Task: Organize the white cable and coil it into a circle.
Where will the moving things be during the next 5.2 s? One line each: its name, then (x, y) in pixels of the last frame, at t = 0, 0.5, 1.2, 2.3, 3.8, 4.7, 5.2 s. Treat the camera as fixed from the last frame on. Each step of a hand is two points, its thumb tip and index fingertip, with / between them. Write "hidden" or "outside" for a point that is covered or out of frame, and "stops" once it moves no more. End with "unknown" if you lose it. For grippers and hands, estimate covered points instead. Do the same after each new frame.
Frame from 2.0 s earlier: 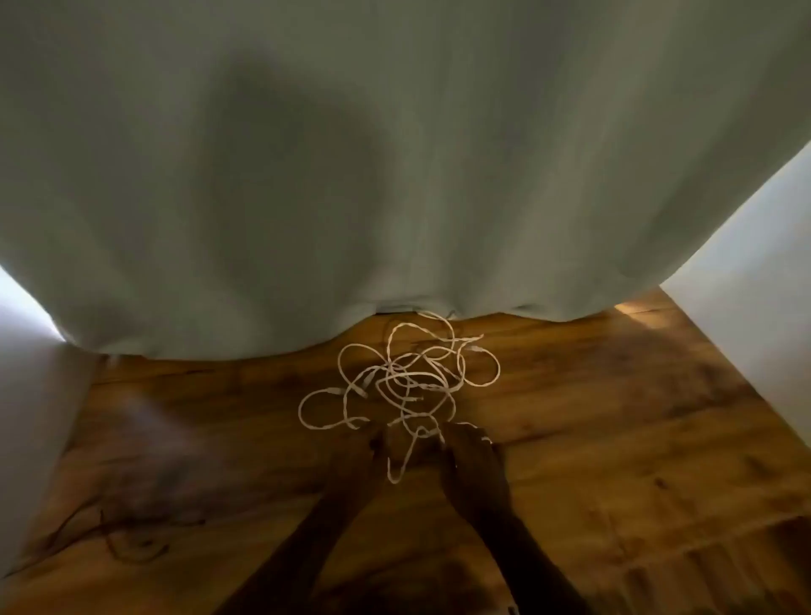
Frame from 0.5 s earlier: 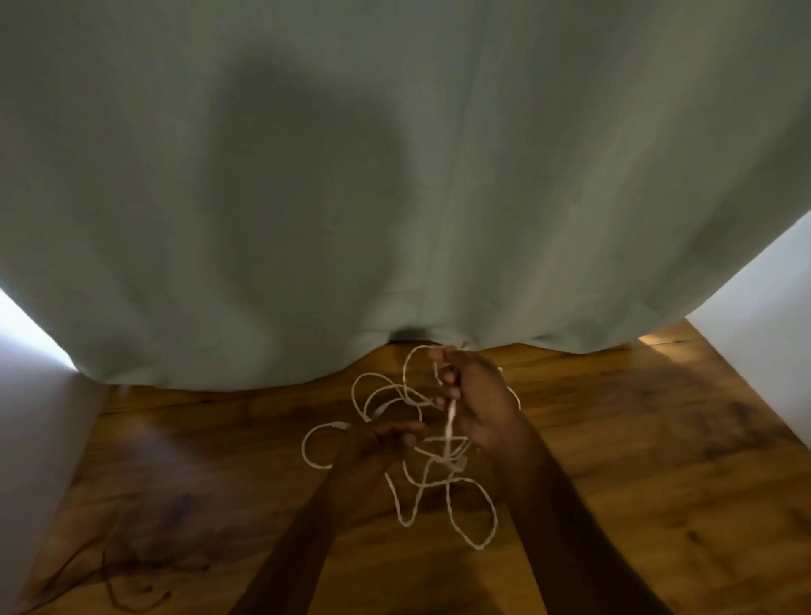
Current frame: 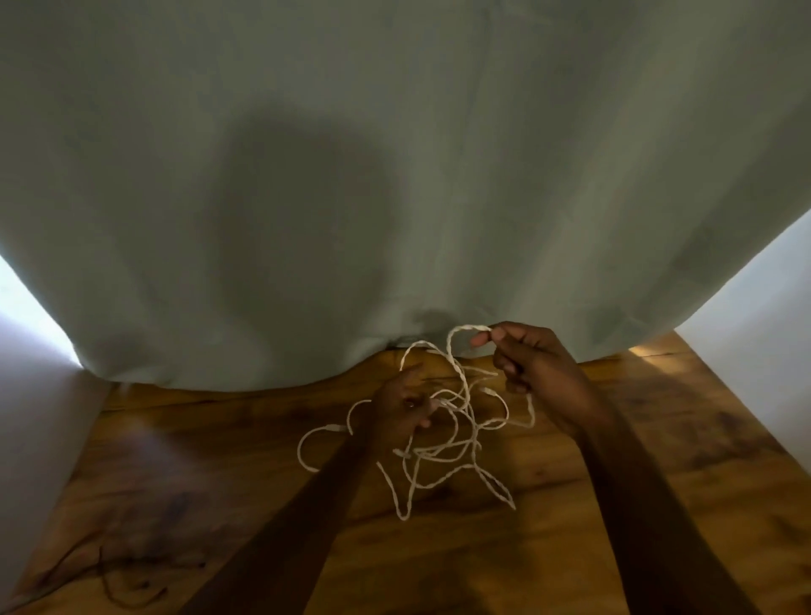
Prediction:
white twisted cable: (459, 380) (478, 341) (436, 318) (451, 363) (425, 337) (419, 356) (348, 369)
white charging cable: (424, 406) (456, 429) (470, 420) (471, 436) (473, 430) (461, 448) (454, 470)
left hand: (434, 401)/(427, 366) (481, 422)/(477, 390) (463, 320)/(462, 334) (465, 384)/(469, 397) (436, 325)/(448, 346) (415, 331)/(415, 366) (332, 335)/(349, 340)
right hand: (497, 331)/(473, 342) (520, 250)/(494, 264) (496, 390)/(493, 383) (491, 303)/(491, 306) (481, 392)/(474, 404) (463, 399)/(456, 405) (376, 427)/(366, 431)

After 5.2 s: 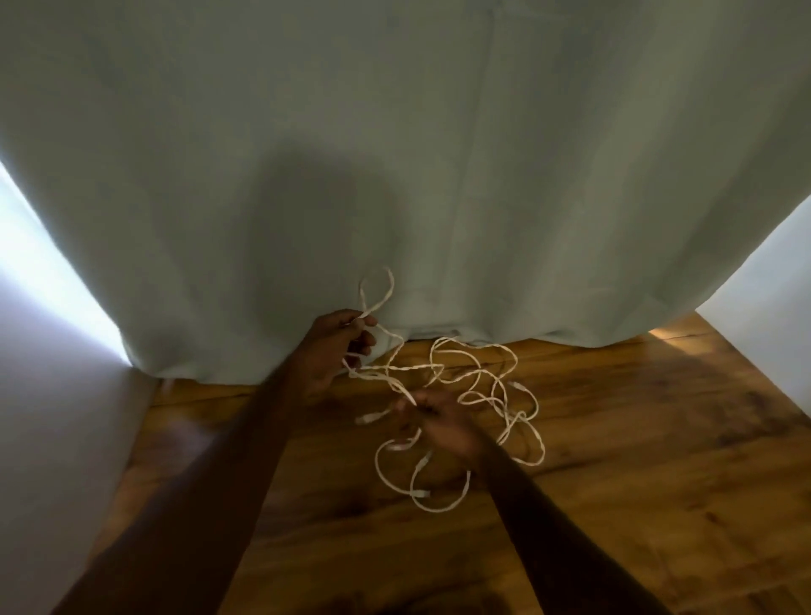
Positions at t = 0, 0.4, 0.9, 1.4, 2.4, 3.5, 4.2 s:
white twisted cable: (374, 355) (354, 387) (425, 391) (432, 373) (421, 419) (398, 408) (397, 396)
left hand: (358, 324)/(374, 328) (340, 384)/(352, 394) (416, 385)/(416, 408) (429, 379)/(420, 399) (417, 367)/(440, 369) (385, 372)/(383, 411) (365, 368)/(401, 365)

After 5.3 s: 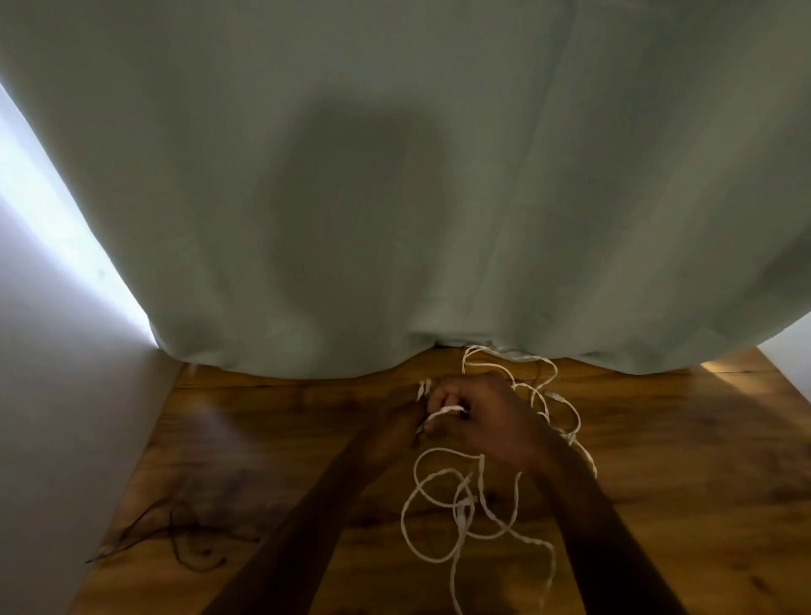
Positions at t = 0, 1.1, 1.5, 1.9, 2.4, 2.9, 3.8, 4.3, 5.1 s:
white twisted cable: (437, 412) (433, 420) (435, 428) (424, 432) (415, 409) (417, 402) (410, 385) (442, 411) (421, 399)
left hand: (428, 394)/(442, 415) (430, 395)/(433, 428) (429, 391)/(432, 430) (406, 388)/(418, 426) (398, 374)/(441, 385) (405, 377)/(444, 378) (409, 367)/(417, 357) (435, 388)/(429, 417) (411, 374)/(410, 397)
right hand: (428, 426)/(429, 421) (441, 393)/(431, 413) (442, 385)/(435, 405) (439, 399)/(425, 427) (440, 395)/(425, 416) (444, 404)/(429, 404) (446, 433)/(431, 428) (438, 385)/(436, 384) (435, 378)/(431, 396)

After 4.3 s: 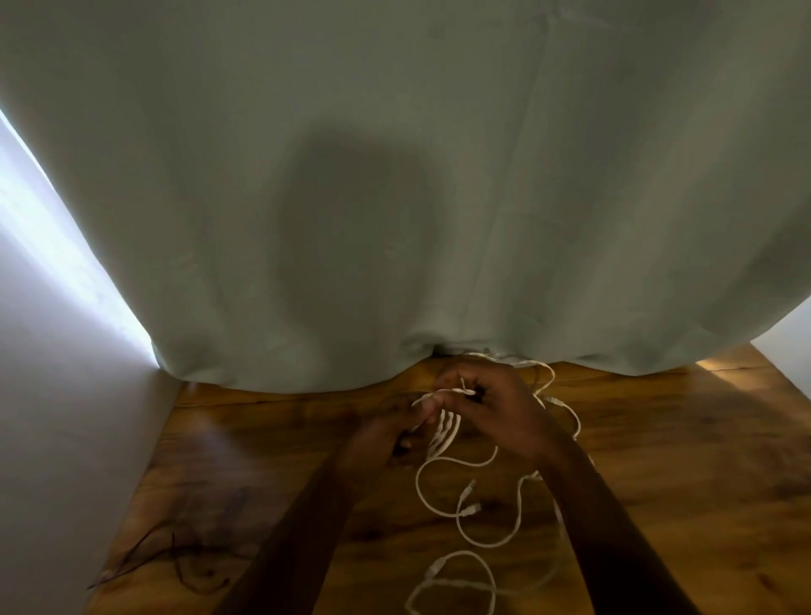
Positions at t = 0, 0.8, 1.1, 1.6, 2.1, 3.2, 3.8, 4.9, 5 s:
white twisted cable: (440, 418) (419, 407) (406, 383) (407, 354) (394, 348) (419, 406) (415, 388) (417, 393) (415, 386)
left hand: (431, 396)/(427, 425) (407, 383)/(407, 406) (382, 350)/(398, 374) (380, 325)/(416, 323) (390, 326)/(403, 332) (412, 367)/(410, 402) (397, 345)/(408, 381) (396, 351)/(425, 376) (390, 346)/(423, 366)
right hand: (434, 393)/(433, 392) (431, 386)/(428, 404) (445, 379)/(427, 384) (424, 401)/(410, 393) (416, 434)/(406, 404) (440, 376)/(427, 365) (417, 364)/(409, 387) (438, 365)/(425, 392) (445, 372)/(428, 392)

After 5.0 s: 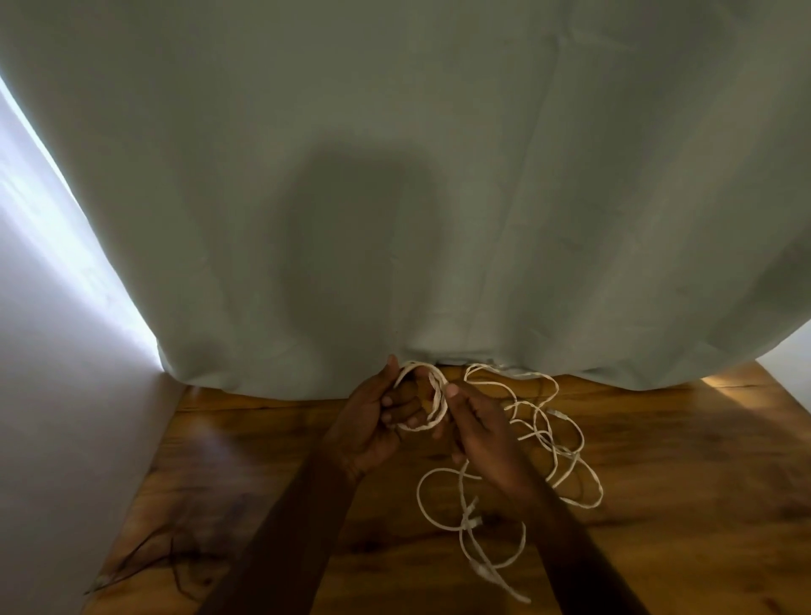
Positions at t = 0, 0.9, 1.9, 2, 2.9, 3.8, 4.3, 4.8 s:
white twisted cable: (421, 397) (406, 320) (442, 394) (440, 394) (440, 423) (420, 401) (421, 399) (419, 389)
left hand: (397, 356)/(430, 378) (397, 299)/(415, 292) (429, 358)/(441, 391) (421, 349)/(434, 388) (425, 375)/(423, 411) (377, 358)/(417, 375) (376, 365)/(422, 374) (417, 370)/(432, 371)
right hand: (451, 384)/(434, 404) (403, 433)/(415, 435) (445, 354)/(440, 358) (446, 354)/(435, 364) (462, 369)/(443, 403) (454, 449)/(461, 409) (460, 448)/(453, 456) (443, 488)/(456, 497)

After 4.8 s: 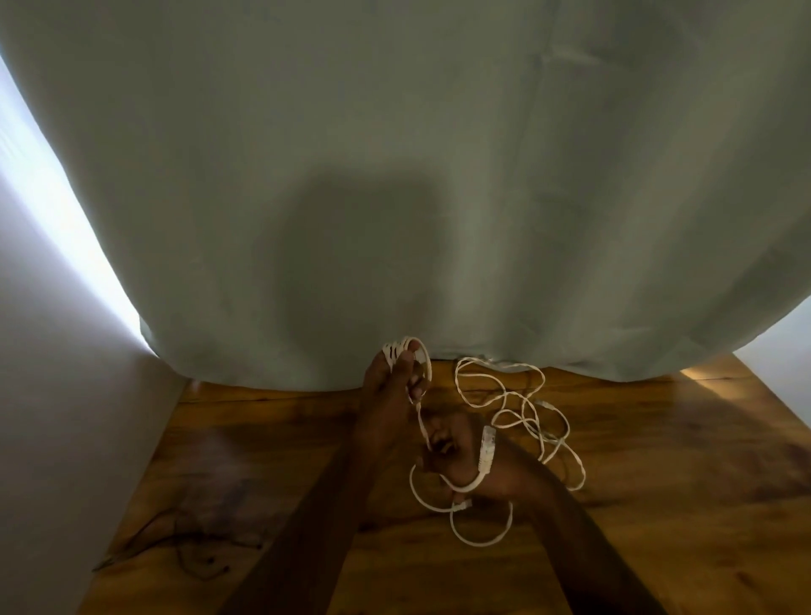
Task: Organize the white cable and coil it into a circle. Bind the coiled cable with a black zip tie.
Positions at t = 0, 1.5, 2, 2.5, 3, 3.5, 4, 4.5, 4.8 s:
white twisted cable: (409, 370) (400, 436) (381, 448) (362, 466) (353, 481) (333, 489) (255, 541) (133, 605) (129, 607)
left hand: (407, 352)/(421, 354) (379, 385)/(409, 436) (369, 416)/(396, 438) (340, 418)/(376, 442) (339, 446)/(365, 477) (307, 459)/(336, 477) (226, 518)/(239, 524) (99, 597)/(113, 597) (94, 597)/(107, 596)
right hand: (431, 462)/(443, 468) (412, 401)/(401, 423) (410, 390)/(391, 429) (378, 404)/(360, 434) (375, 412)/(358, 455) (343, 435)/(327, 481) (265, 484)/(261, 528) (192, 565)/(196, 555) (174, 568)/(180, 565)

